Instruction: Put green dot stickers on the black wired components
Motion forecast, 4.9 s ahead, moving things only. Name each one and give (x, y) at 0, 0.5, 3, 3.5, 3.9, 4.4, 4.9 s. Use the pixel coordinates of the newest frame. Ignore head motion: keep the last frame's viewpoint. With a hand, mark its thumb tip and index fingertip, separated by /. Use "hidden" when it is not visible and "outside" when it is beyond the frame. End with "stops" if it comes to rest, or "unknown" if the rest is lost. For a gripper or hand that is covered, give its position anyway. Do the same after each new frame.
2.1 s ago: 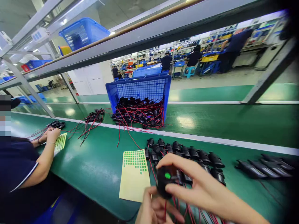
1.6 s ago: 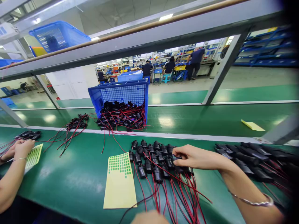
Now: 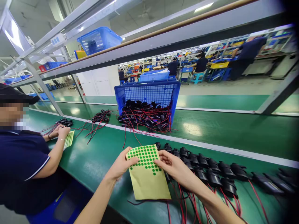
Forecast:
yellow sheet of green dot stickers: (147, 172) (149, 180) (131, 175) stops
black wired component: hidden hidden (142, 102) (152, 178) (156, 185) (165, 193) (166, 195)
left hand: (141, 158)/(137, 156) (146, 165)/(149, 161) (149, 102)/(141, 98) (156, 185)/(159, 171) (167, 200)/(161, 175) (174, 204)/(167, 184) (174, 207)/(171, 188)
right hand: (153, 158)/(153, 158) (166, 166)/(162, 161) unknown

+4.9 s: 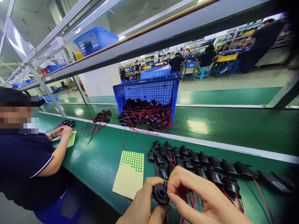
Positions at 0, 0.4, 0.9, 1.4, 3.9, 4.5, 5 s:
yellow sheet of green dot stickers: (129, 174) (129, 174) (129, 174) (129, 174) (129, 174) (126, 173) (149, 185)
black wired component: (161, 194) (161, 195) (163, 200) (162, 195) hidden (240, 213) hidden
green dot sticker: hidden hidden hidden (167, 198) hidden (229, 201) hidden
left hand: (168, 205)/(167, 186) (169, 208)/(166, 188) (167, 209)/(171, 191) (168, 209)/(172, 187) (135, 175)/(138, 168) (129, 160)/(125, 155) (145, 168)/(147, 161)
right hand: (171, 188)/(173, 201) (172, 192)/(174, 206) (169, 194)/(161, 183) (166, 199)/(159, 185) unknown

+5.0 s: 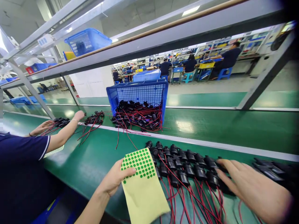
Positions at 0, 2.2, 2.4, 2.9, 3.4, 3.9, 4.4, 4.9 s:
yellow sheet of green dot stickers: (143, 185) (132, 184) stops
black wired component: hidden (156, 133) (170, 169) (166, 169) (153, 171) (166, 187) (165, 189) (164, 189)
left hand: (139, 169)/(140, 162) (163, 140)/(159, 131) (180, 185)/(176, 162) (177, 187)/(168, 157) (160, 180)/(161, 159) (164, 181)/(166, 187) (164, 183)/(167, 188) (163, 189)/(166, 187)
right hand: (205, 167)/(207, 167) (199, 163)/(197, 161) (182, 171)/(180, 151) (175, 172)/(176, 153) (184, 176)/(182, 170) (176, 187)/(181, 199) (174, 186)/(179, 200) (173, 187)/(178, 200)

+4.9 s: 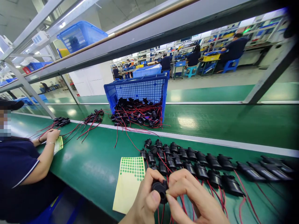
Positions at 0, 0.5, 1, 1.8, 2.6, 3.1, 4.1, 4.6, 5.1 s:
black wired component: (159, 191) (159, 190) (158, 184) (158, 188) (160, 181) (161, 183) (202, 175) (251, 179) hidden
left hand: (157, 192)/(162, 188) (151, 182)/(161, 189) (152, 184)/(163, 180) (159, 194)/(165, 186) (151, 169)/(170, 182) (150, 169)/(169, 183) outside (150, 183)/(150, 177) (131, 162)/(130, 158)
right hand: (169, 189)/(173, 204) (163, 189)/(161, 182) (157, 188)/(152, 175) (160, 186)/(153, 177) (162, 166)/(155, 172) (161, 167)/(155, 173) (192, 165)/(197, 170) (239, 168)/(252, 174) (213, 156)/(225, 167)

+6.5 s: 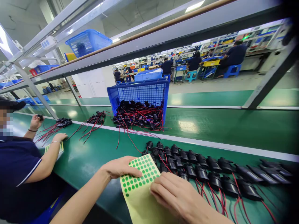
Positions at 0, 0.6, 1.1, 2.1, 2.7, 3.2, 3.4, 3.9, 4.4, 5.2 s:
yellow sheet of green dot stickers: (143, 190) (126, 180) stops
black wired component: hidden hidden (154, 119) (167, 189) (168, 190) (172, 204) (167, 193) (170, 181) (168, 185) (169, 185)
left hand: (143, 177)/(145, 172) (147, 130)/(146, 127) (157, 121)/(156, 118) (182, 207)/(171, 190) (185, 214)/(171, 191) (183, 223)/(175, 200) (177, 216)/(172, 195) (168, 190)/(173, 174) (169, 187)/(177, 179) (170, 191)/(178, 180)
right hand: (155, 189)/(153, 196) (164, 166)/(163, 174) unknown

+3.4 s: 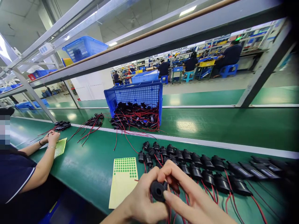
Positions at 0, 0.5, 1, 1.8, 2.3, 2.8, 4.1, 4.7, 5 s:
yellow sheet of green dot stickers: (124, 182) (124, 182) (124, 182) (124, 182) (124, 182) (124, 182) (124, 182) (131, 181) (133, 182)
black wired component: (159, 190) (161, 178) (160, 183) (161, 183) (164, 178) (161, 175) (251, 173) hidden hidden
left hand: (169, 212)/(163, 192) (158, 187)/(165, 172) (160, 184)/(168, 176) (161, 188)/(170, 178) (159, 185)/(164, 168) (153, 168)/(165, 172) unknown
right hand: (169, 194)/(161, 186) (165, 179)/(160, 171) (164, 184)/(159, 179) (163, 186)/(161, 181) (163, 178)/(166, 176) (164, 162)/(166, 174) (253, 169)/(262, 173) unknown

